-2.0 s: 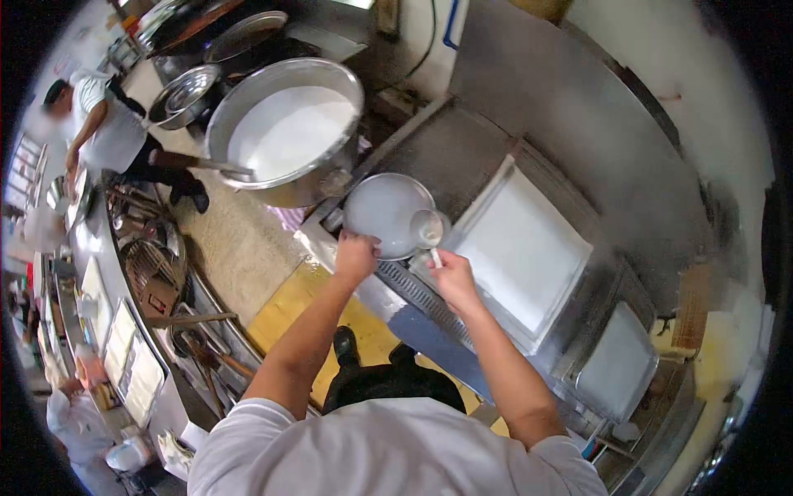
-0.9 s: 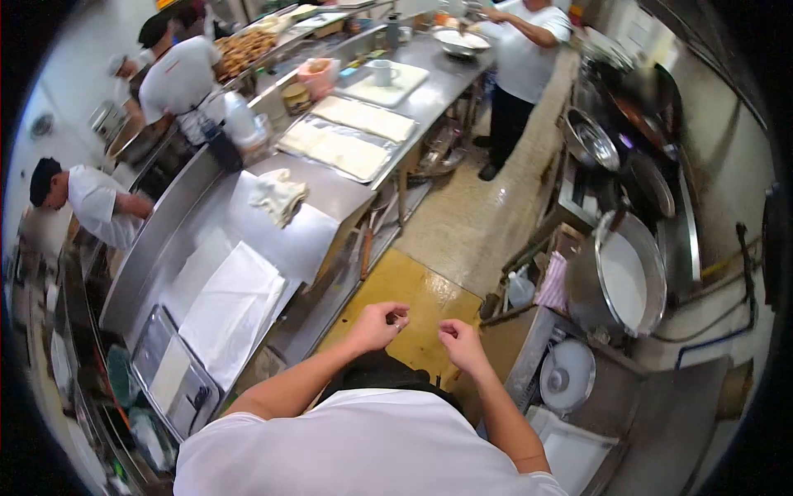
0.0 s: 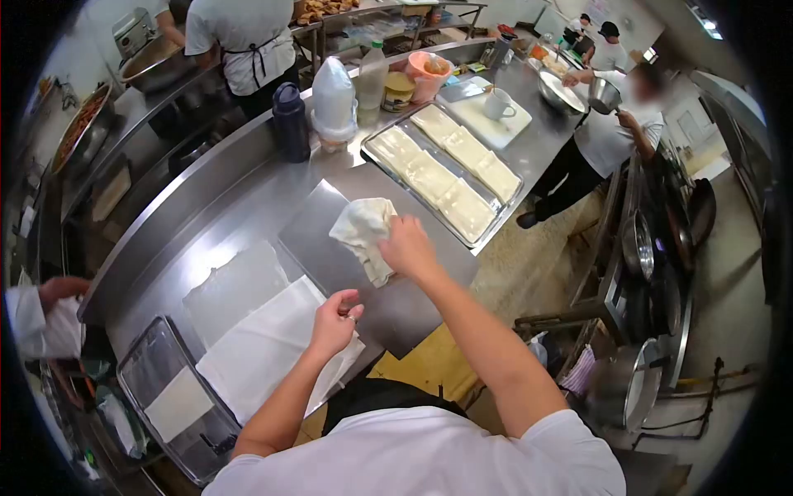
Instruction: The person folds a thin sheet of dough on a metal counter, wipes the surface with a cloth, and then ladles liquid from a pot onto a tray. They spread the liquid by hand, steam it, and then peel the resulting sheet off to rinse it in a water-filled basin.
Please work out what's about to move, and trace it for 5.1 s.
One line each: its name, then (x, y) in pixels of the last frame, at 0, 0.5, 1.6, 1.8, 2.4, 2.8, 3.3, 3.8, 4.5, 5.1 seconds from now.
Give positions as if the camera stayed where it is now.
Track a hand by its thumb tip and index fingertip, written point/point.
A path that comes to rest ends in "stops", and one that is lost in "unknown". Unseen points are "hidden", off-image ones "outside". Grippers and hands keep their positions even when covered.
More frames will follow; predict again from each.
stainless steel steamer lid: (374, 263) (400, 267) outside outside outside outside outside outside outside outside
crumpled off-white rag: (365, 232) (395, 254) outside outside outside outside outside outside stops
left hand: (359, 309)/(354, 295) (377, 292)/(376, 280) outside/(570, 490) (559, 495)/(572, 490) (572, 477)/(581, 474) (575, 476)/(584, 474) (574, 475)/(581, 472) (568, 482)/(577, 479) outside/(506, 485) (368, 447)/(361, 432)
right hand: (382, 242)/(392, 226) (408, 265)/(424, 258) outside outside outside outside outside outside outside/(509, 495) (431, 461)/(436, 448)

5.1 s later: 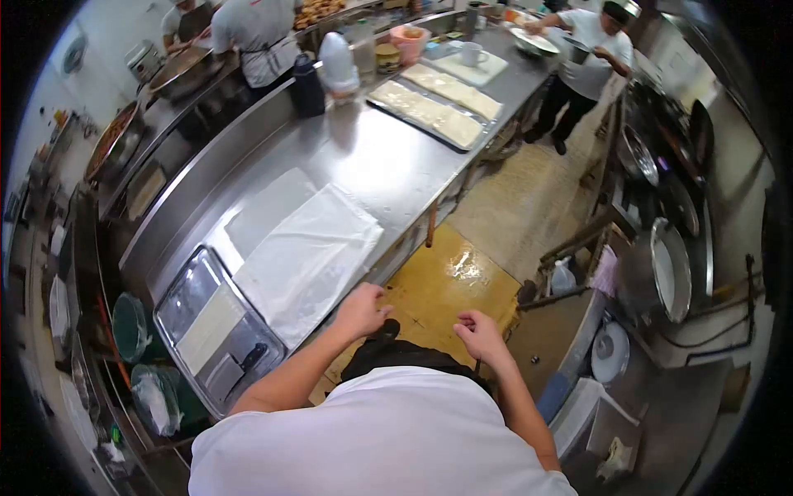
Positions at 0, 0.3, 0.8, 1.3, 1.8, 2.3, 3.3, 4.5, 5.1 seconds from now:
large white steaming cloth: (310, 260) (304, 259) (293, 250) (364, 271) (438, 335) (466, 402) outside outside outside
left hand: (389, 309)/(381, 295) (320, 308)/(310, 299) (301, 281)/(291, 280) (394, 330)/(386, 335) (401, 362)/(395, 362) (475, 366)/(486, 368) outside outside (456, 455)/(457, 448)
right hand: (457, 328)/(461, 317) (369, 302)/(375, 291) (354, 233)/(353, 232) (469, 265)/(465, 265) (533, 376)/(530, 374) (438, 462)/(453, 451) outside outside outside

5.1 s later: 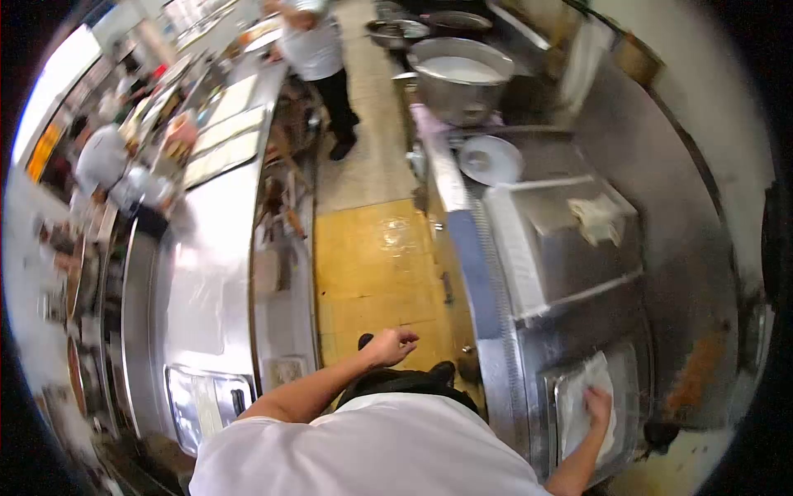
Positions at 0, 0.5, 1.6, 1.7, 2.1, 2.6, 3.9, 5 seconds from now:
large white steaming cloth: (580, 403) (588, 388) hidden hidden hidden hidden hidden hidden
left hand: (414, 344)/(415, 338) (315, 318)/(317, 313) (203, 303)/(204, 304) (196, 313)/(198, 315) (166, 338)/(168, 341) (166, 340)/(166, 345) (167, 335)/(168, 340) (167, 334)/(169, 338)
right hand: (589, 391)/(587, 393) (633, 362)/(631, 365) (242, 229)/(242, 224) (227, 236)/(227, 233) (181, 289)/(184, 286) (185, 290)/(187, 288) (156, 291)/(157, 289) (169, 275)/(171, 276)

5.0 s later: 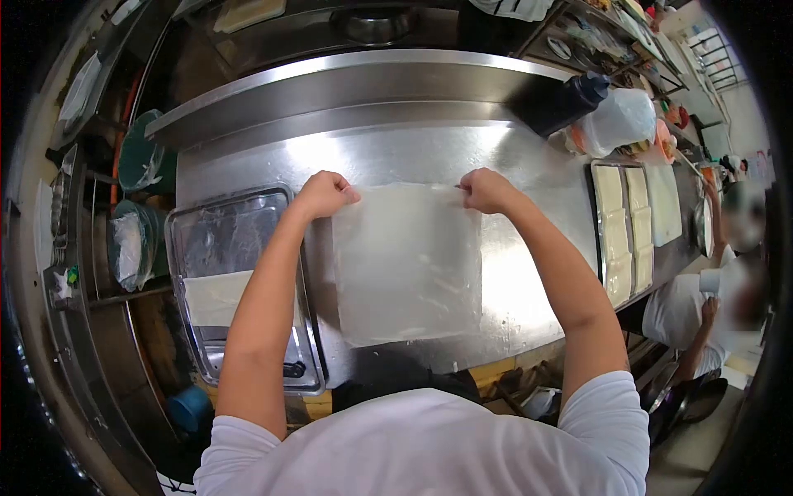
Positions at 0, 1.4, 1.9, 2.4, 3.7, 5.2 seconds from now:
thin rice noodle sheet: (408, 263) (406, 279) (409, 283) (411, 283) (410, 287) (419, 326)
left hand: (353, 196)/(346, 196) (317, 294)/(318, 287) (327, 256)/(326, 246) (351, 258)/(345, 251) (343, 282)/(336, 275) (346, 344)/(340, 330)
right hand: (470, 196)/(466, 194) (465, 265)/(489, 241) (325, 289)/(336, 252) (455, 255)/(474, 234) (489, 276)/(489, 273) (349, 336)/(349, 328)

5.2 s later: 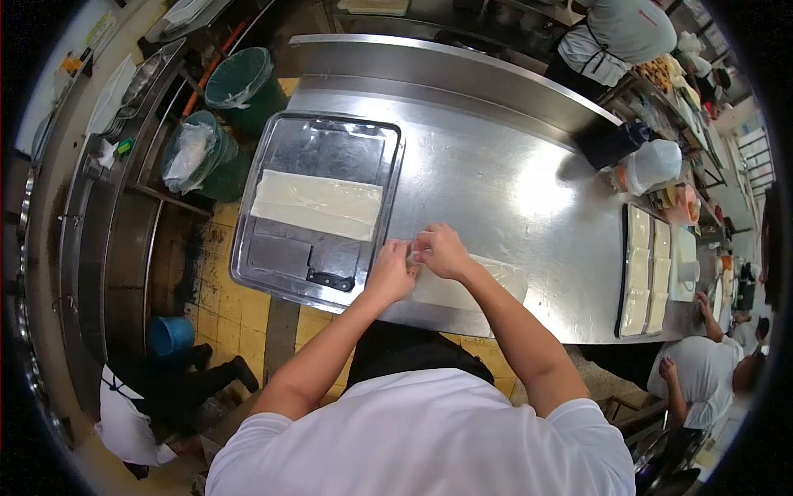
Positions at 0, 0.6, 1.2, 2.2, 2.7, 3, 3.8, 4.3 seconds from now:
thin rice noodle sheet: (468, 285) (489, 292) (609, 359) (328, 233) (297, 195) (296, 191) (295, 192) (313, 197)
left hand: (413, 263)/(412, 249) (436, 259)/(425, 259) (617, 312)/(610, 304) (275, 196)/(272, 196) (256, 171)/(257, 172) (257, 166)/(258, 167) (256, 189)/(246, 169) (315, 219)/(316, 193)
right hand: (418, 257)/(421, 250) (515, 342)/(517, 335) (537, 352)/(536, 347) (400, 255)/(397, 244) (355, 202)/(357, 193) (356, 197)/(357, 190) (363, 207)/(382, 194) (394, 283)/(406, 273)

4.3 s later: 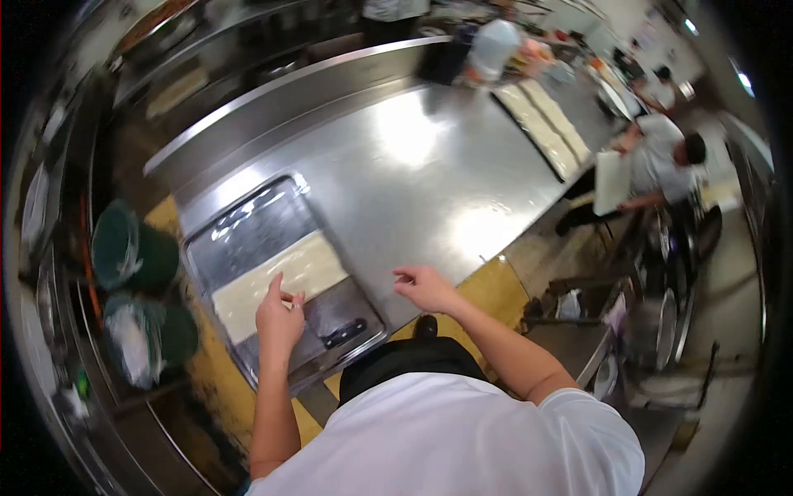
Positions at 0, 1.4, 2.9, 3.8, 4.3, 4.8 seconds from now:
long-handled metal ladle: hidden (676, 328) hidden hidden (677, 343) (689, 349)
left hand: (300, 295)/(281, 275) (616, 373)/(616, 365) (669, 326)/(671, 321) stops
right hand: (397, 286)/(396, 272) (615, 389)/(612, 389) (673, 358)/(671, 357) (672, 364)/(670, 364) (662, 352)/(660, 354) (676, 365)/(674, 369)

